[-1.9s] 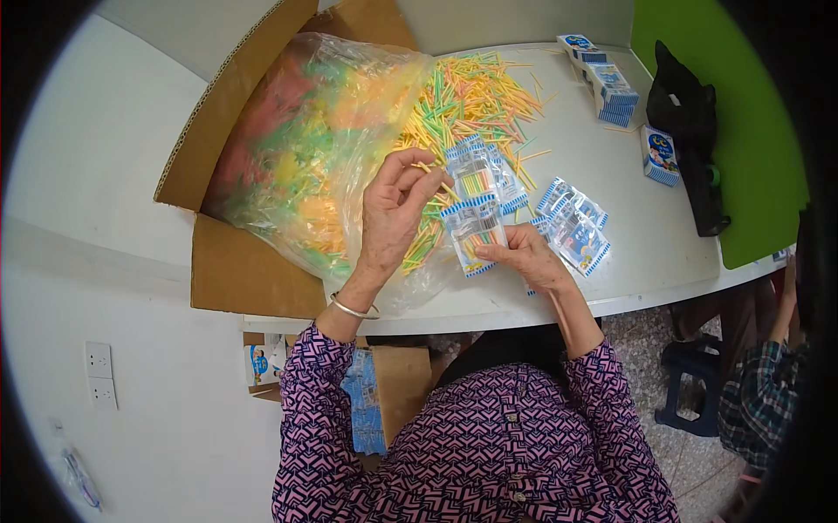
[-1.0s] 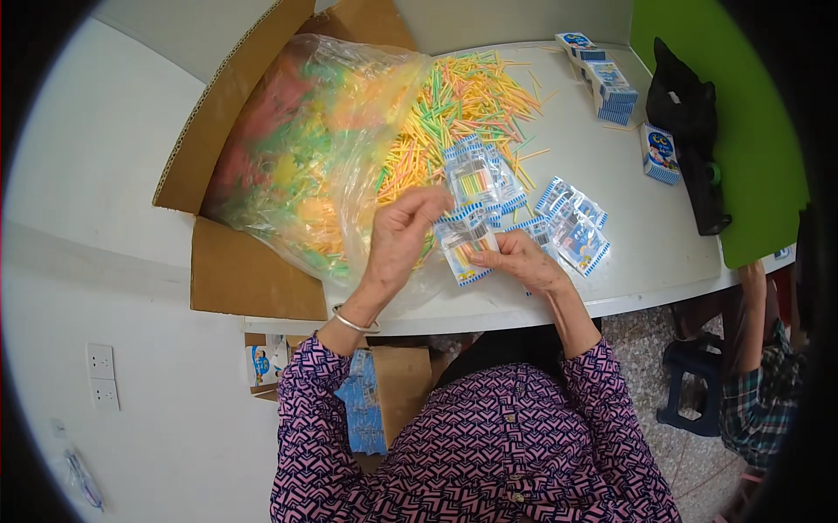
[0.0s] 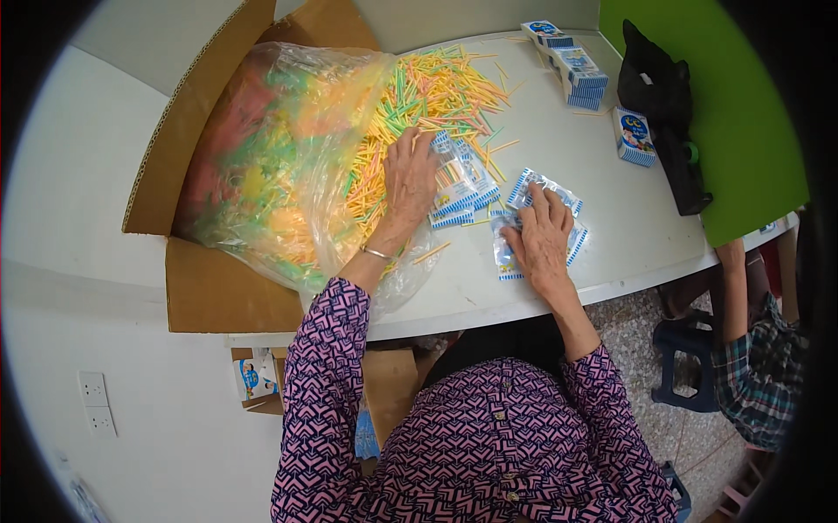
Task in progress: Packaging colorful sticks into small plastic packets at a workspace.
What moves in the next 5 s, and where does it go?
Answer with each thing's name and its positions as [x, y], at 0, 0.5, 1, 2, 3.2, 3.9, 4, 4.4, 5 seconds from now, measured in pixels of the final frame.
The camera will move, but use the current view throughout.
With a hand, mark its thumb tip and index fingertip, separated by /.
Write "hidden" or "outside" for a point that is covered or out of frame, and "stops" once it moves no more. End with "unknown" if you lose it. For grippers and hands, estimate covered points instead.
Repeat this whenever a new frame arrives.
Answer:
blue-edged clear plastic packet: [513, 245] [504, 244] [481, 252] [448, 261] [470, 201] [359, 153] [358, 156] [423, 182] [437, 183]
bunch of orange and yellow sticks: hidden hidden hidden hidden [368, 157] [382, 220] [382, 221] [362, 182] [407, 193]
left hand: [439, 155]/[432, 135] [495, 235]/[490, 219] [465, 240]/[464, 227] [397, 178]/[369, 169] [371, 167]/[362, 174] [391, 187]/[401, 196] [394, 187]/[403, 196] [360, 158]/[371, 165] [389, 160]/[403, 166]
right hand: [511, 231]/[524, 212] [504, 228]/[508, 214] [482, 247]/[485, 243] [461, 257]/[466, 259] [474, 200]/[466, 210] [368, 147]/[362, 153] [366, 152]/[361, 159] [433, 173]/[435, 182] [447, 171]/[430, 165]

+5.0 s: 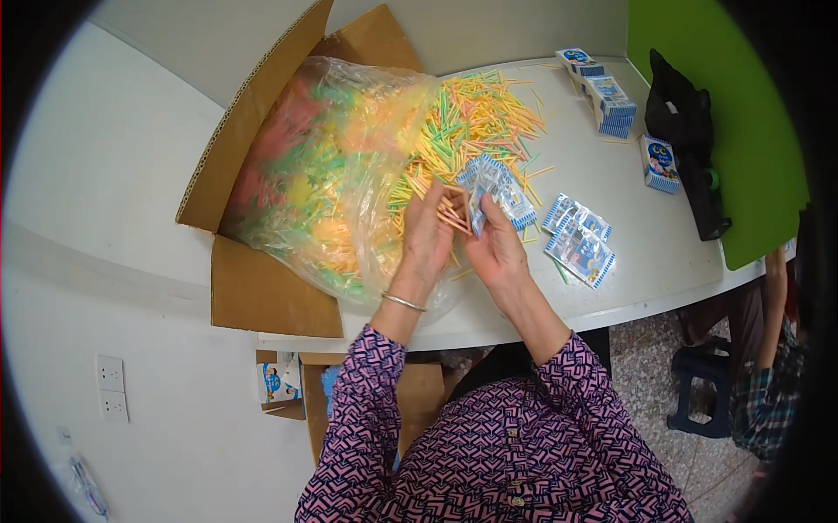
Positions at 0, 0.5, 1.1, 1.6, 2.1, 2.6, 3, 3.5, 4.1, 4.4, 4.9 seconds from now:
blue-edged clear plastic packet: [481, 204] [481, 198] [476, 164] [441, 179] [491, 235] [494, 259] [499, 264] [497, 272] [492, 257] stops
bunch of orange and yellow sticks: [450, 212] [437, 213] [447, 224] [473, 247] [414, 199] [438, 199] [459, 210] [459, 223] [473, 223] [490, 263] [490, 268]
left hand: [435, 179]/[448, 186] [417, 191]/[431, 186] [441, 196]/[452, 194] [474, 204]/[481, 195] [413, 180]/[421, 182] [438, 183]/[453, 188] [470, 203]/[488, 206] [474, 223]/[488, 220] [459, 206]/[458, 191] [462, 218]/[468, 208] [456, 226]/[462, 216]
right hand: [489, 192]/[473, 187] [489, 189]/[475, 185] [480, 165]/[472, 164] [449, 176]/[444, 179] [498, 228]/[494, 235] [500, 256]/[493, 265] [503, 259]/[492, 261] [506, 266]/[495, 264] [504, 255]/[493, 255] stops

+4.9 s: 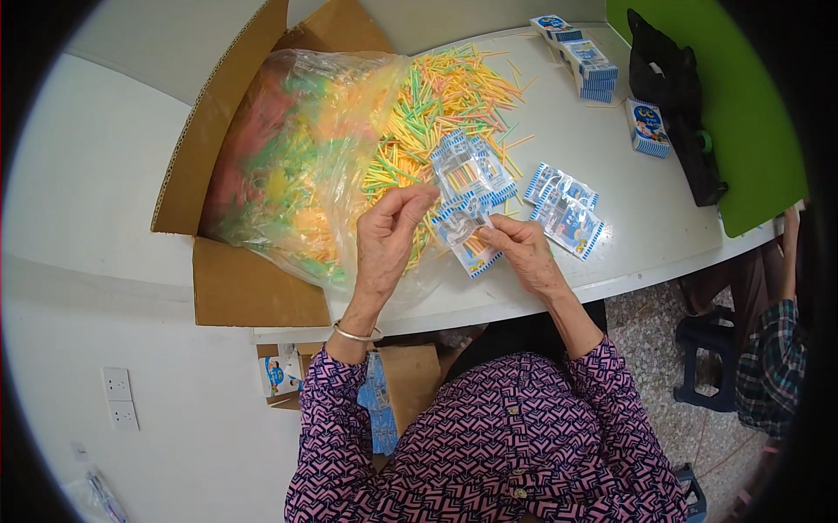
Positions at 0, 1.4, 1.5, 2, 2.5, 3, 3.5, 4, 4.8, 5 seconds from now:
blue-edged clear plastic packet: [469, 237] [473, 256] [474, 256] [479, 262] [484, 253] [475, 252] [481, 241] [458, 167] [470, 155] [469, 154]
bunch of orange and yellow sticks: [471, 245] [478, 263] [479, 262] [486, 268] [490, 259] [480, 260] [488, 250] hidden hidden hidden
thin pale orange stick: hidden hidden hidden hidden [395, 195] [441, 207] hidden hidden hidden hidden
left hand: [428, 203]/[435, 193] [416, 207]/[418, 202] [430, 224]/[431, 213] [445, 241]/[451, 227] [391, 181]/[397, 184] [425, 197]/[420, 187] [472, 240]/[470, 214] [448, 163]/[436, 146] [459, 166]/[430, 137] [459, 161]/[428, 138]
right hand: [482, 233]/[470, 228] [481, 251]/[471, 244] [482, 251]/[473, 244] [486, 256]/[478, 251] [493, 246]/[484, 242] [488, 246]/[475, 239] [488, 236]/[478, 230] [535, 193]/[553, 165] [465, 168]/[492, 146] [473, 169]/[487, 147]

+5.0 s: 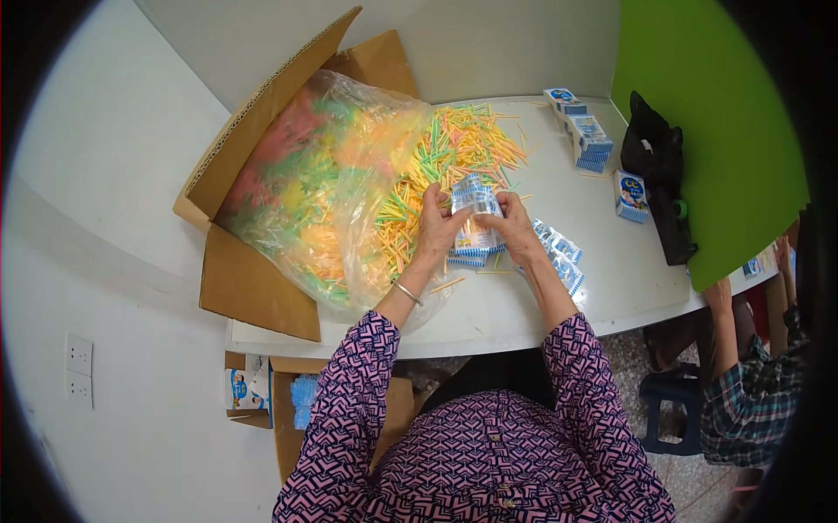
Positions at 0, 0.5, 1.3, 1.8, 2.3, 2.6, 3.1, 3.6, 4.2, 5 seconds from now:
stack of filled blue-edged packets: [477, 226] [495, 231] [503, 291] [505, 298] [365, 350] [305, 426] [354, 423] [358, 420] [349, 422] hidden
left hand: [465, 208]/[440, 183] [493, 221]/[475, 187] [484, 312]/[465, 259] [510, 317]/[486, 256] [400, 362]/[362, 325] [316, 425]/[299, 417] [373, 426]/[356, 422] [373, 432]/[352, 423] [371, 432]/[352, 427] [432, 255]/[421, 222]
right hand: [478, 217]/[492, 200] [498, 219]/[507, 196] [487, 319]/[497, 253] [491, 323]/[492, 269] [513, 323]/[505, 247] [506, 310]/[501, 250] [502, 304]/[504, 251] [506, 301]/[504, 251] [510, 295]/[517, 253] [500, 260]/[501, 251]

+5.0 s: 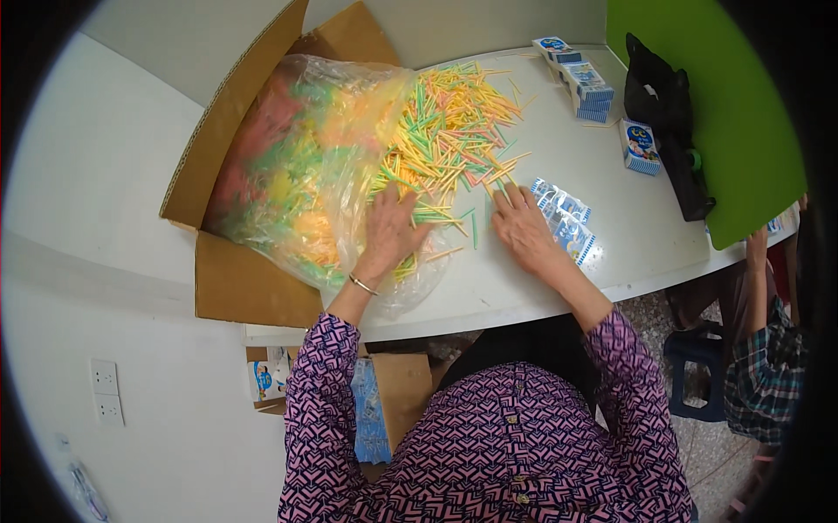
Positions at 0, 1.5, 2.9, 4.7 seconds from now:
large clear bag of colorful sticks: [314, 173] [305, 172] [299, 169] [301, 160]
left hand: [431, 227]/[416, 194] [362, 247]/[354, 203] [377, 264]/[372, 230] [392, 200]/[390, 193]
right hand: [504, 225]/[504, 215] [431, 309]/[419, 292] [383, 336]/[370, 289] [385, 334]/[376, 286]

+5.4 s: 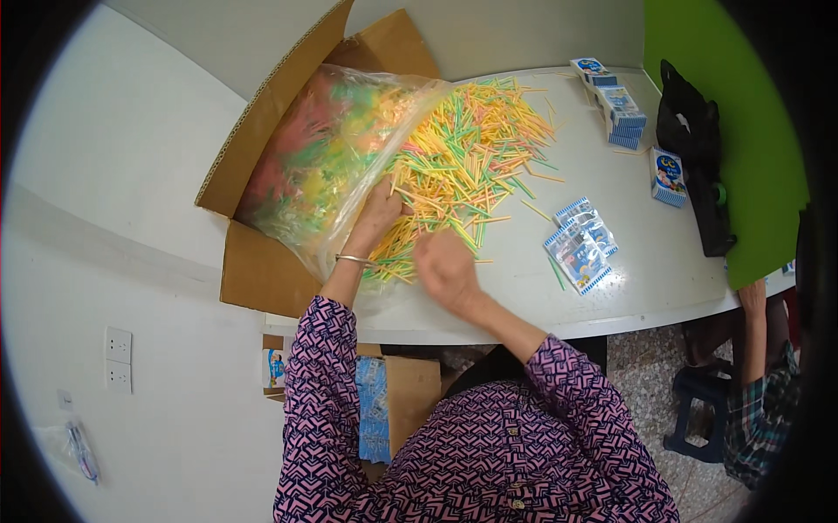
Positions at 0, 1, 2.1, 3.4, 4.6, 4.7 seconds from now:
left hand: [402, 192]/[402, 188] [456, 191]/[456, 192] [464, 194]/[459, 193] [426, 169]/[454, 174] [458, 182]/[455, 177] [455, 181]/[453, 176]
right hand: [415, 259]/[424, 253] [509, 216]/[499, 219] [517, 100]/[508, 106] [499, 189]/[470, 191] [493, 180]/[465, 179] [491, 180]/[462, 178]

